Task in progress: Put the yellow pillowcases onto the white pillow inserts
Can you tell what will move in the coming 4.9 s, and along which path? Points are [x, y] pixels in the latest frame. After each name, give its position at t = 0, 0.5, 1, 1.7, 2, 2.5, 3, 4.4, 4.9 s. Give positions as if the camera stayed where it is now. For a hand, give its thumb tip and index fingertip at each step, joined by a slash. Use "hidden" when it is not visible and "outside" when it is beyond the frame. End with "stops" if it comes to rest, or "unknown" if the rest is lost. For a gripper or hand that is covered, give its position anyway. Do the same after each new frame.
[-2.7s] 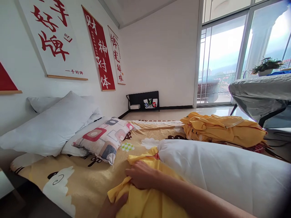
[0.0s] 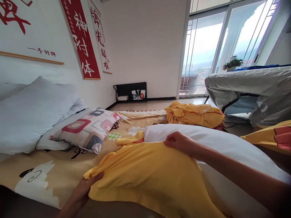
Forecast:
yellow pillowcase: [150, 176] [144, 182] [131, 171] [126, 160] [119, 160] [119, 167] [121, 170] [122, 169] [121, 150]
white pillow insert: [218, 163] [218, 163] [203, 149] [210, 143] [208, 141] [220, 147] [220, 149] [228, 151] [231, 151]
left hand: [106, 173]/[105, 169] [105, 193]/[103, 193] [96, 174]/[101, 175] [112, 158]/[110, 163] [104, 141]/[106, 134] [138, 132]/[136, 136] [142, 120]/[142, 125] [134, 140]/[135, 141] [154, 132]/[150, 137]
right hand: [163, 145]/[167, 148] [153, 127]/[151, 122] [157, 131]/[159, 130] [163, 127]/[158, 129] [157, 135]/[153, 137] [145, 152]/[147, 136] [147, 156]/[146, 153] [152, 157]/[142, 147] [151, 156]/[145, 147]

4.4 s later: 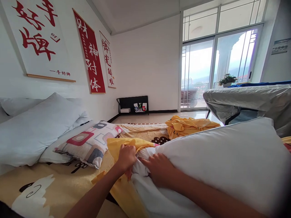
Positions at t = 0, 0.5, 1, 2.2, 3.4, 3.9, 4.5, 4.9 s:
yellow pillowcase: [121, 185] [121, 164] [116, 161] [130, 156] [134, 163] [131, 162] [128, 164] [127, 164]
white pillow insert: [216, 167] [217, 166] [221, 171] [228, 172] [216, 165] stops
left hand: [134, 154]/[135, 155] [152, 147]/[149, 151] [140, 153]/[143, 150] [174, 158]/[173, 157] unknown
right hand: [151, 172]/[142, 161] [150, 171]/[144, 161] [165, 177]/[162, 165] [173, 149]/[168, 147] [133, 143]/[127, 134] [133, 145]/[142, 140] [119, 138]/[124, 140] [116, 138]/[117, 135]

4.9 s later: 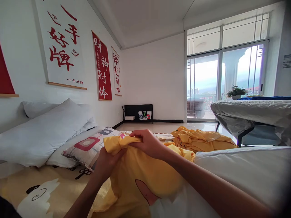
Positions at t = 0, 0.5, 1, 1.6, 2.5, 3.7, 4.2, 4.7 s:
left hand: [126, 148]/[123, 147] [129, 150]/[124, 148] [119, 146]/[112, 143] [129, 148]/[128, 149] [132, 154]/[135, 157] [124, 152]/[123, 150] [131, 159]/[126, 155] [118, 156]/[115, 155]
right hand: [128, 145]/[128, 142] [145, 146]/[147, 148] [136, 144]/[139, 144] [131, 145]/[138, 147] [131, 144]/[139, 146] [143, 145]/[155, 147] [142, 152]/[141, 149] [131, 147]/[140, 148]

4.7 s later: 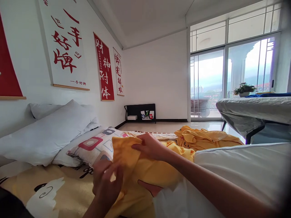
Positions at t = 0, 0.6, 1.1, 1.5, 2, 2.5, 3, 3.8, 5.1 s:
left hand: [120, 155]/[117, 154] [127, 154]/[127, 157] [120, 149]/[121, 150] [122, 146]/[123, 147] [119, 143]/[121, 146] [118, 140]/[120, 142] [120, 144]/[124, 144] unknown
right hand: [133, 146]/[142, 148] [132, 147]/[140, 152] [141, 153]/[142, 157] [145, 137]/[146, 142] [147, 140]/[147, 143] [157, 144]/[155, 150] [126, 143]/[134, 146] [124, 143]/[128, 140] [134, 144]/[137, 149]

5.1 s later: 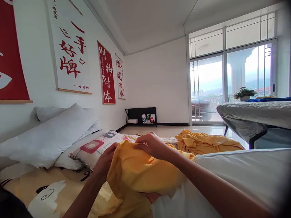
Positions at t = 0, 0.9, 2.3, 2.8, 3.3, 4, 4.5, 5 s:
yellow pillowcase: [139, 176] [136, 175] [126, 173] [129, 160] [124, 160] [123, 160] [123, 160] hidden
white pillow insert: [230, 182] [230, 182] [220, 187] [219, 183] [214, 183] [196, 185] [189, 177] [194, 173]
left hand: [120, 151]/[119, 151] [115, 140]/[113, 142] [117, 133]/[115, 135] [113, 126]/[111, 130] [114, 121]/[111, 126] unknown
right hand: [134, 147]/[137, 151] [136, 153]/[133, 149] [162, 156]/[156, 154] [168, 131]/[166, 133] [167, 131]/[164, 133] [150, 175]/[148, 161] [160, 171]/[155, 160] [152, 181]/[148, 171]

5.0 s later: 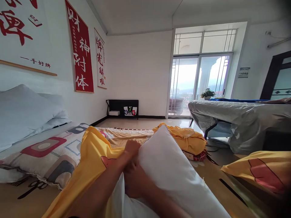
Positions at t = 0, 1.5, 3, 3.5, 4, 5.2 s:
yellow pillowcase: hidden [94, 189] hidden [131, 148] [133, 144] [124, 185]
white pillow insert: [166, 176] hidden [130, 188] [136, 197] [137, 192] outside

